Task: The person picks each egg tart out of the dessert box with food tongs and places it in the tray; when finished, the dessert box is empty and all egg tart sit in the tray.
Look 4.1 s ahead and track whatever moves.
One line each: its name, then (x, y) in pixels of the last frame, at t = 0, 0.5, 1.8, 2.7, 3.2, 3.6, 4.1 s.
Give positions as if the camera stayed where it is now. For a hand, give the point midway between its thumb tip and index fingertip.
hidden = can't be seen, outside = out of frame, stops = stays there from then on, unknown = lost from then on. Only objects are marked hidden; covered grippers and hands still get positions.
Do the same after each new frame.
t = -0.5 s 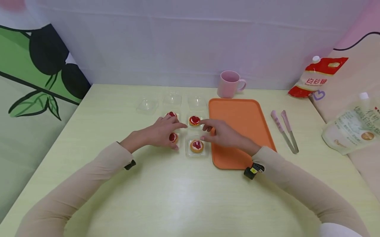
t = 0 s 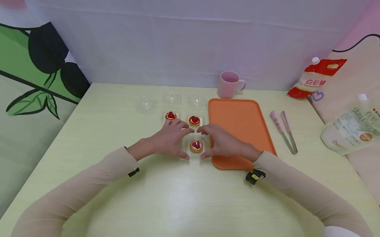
clear plastic dome lid: (197, 145) (197, 145) (196, 143) (197, 141) (199, 139) (202, 136) (209, 131)
right hand: (193, 144) (194, 145) (193, 145) (194, 141) (196, 137) (202, 135) (208, 131)

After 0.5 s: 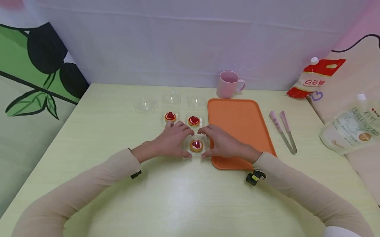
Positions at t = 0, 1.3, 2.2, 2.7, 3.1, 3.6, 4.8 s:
clear plastic dome lid: (197, 145) (196, 143) (197, 141) (199, 139) (202, 136) (208, 131) (194, 116)
left hand: (188, 146) (189, 143) (189, 142) (191, 141) (192, 140) (192, 140) (185, 106)
right hand: (194, 145) (192, 145) (193, 141) (195, 137) (201, 135) (208, 131) (197, 113)

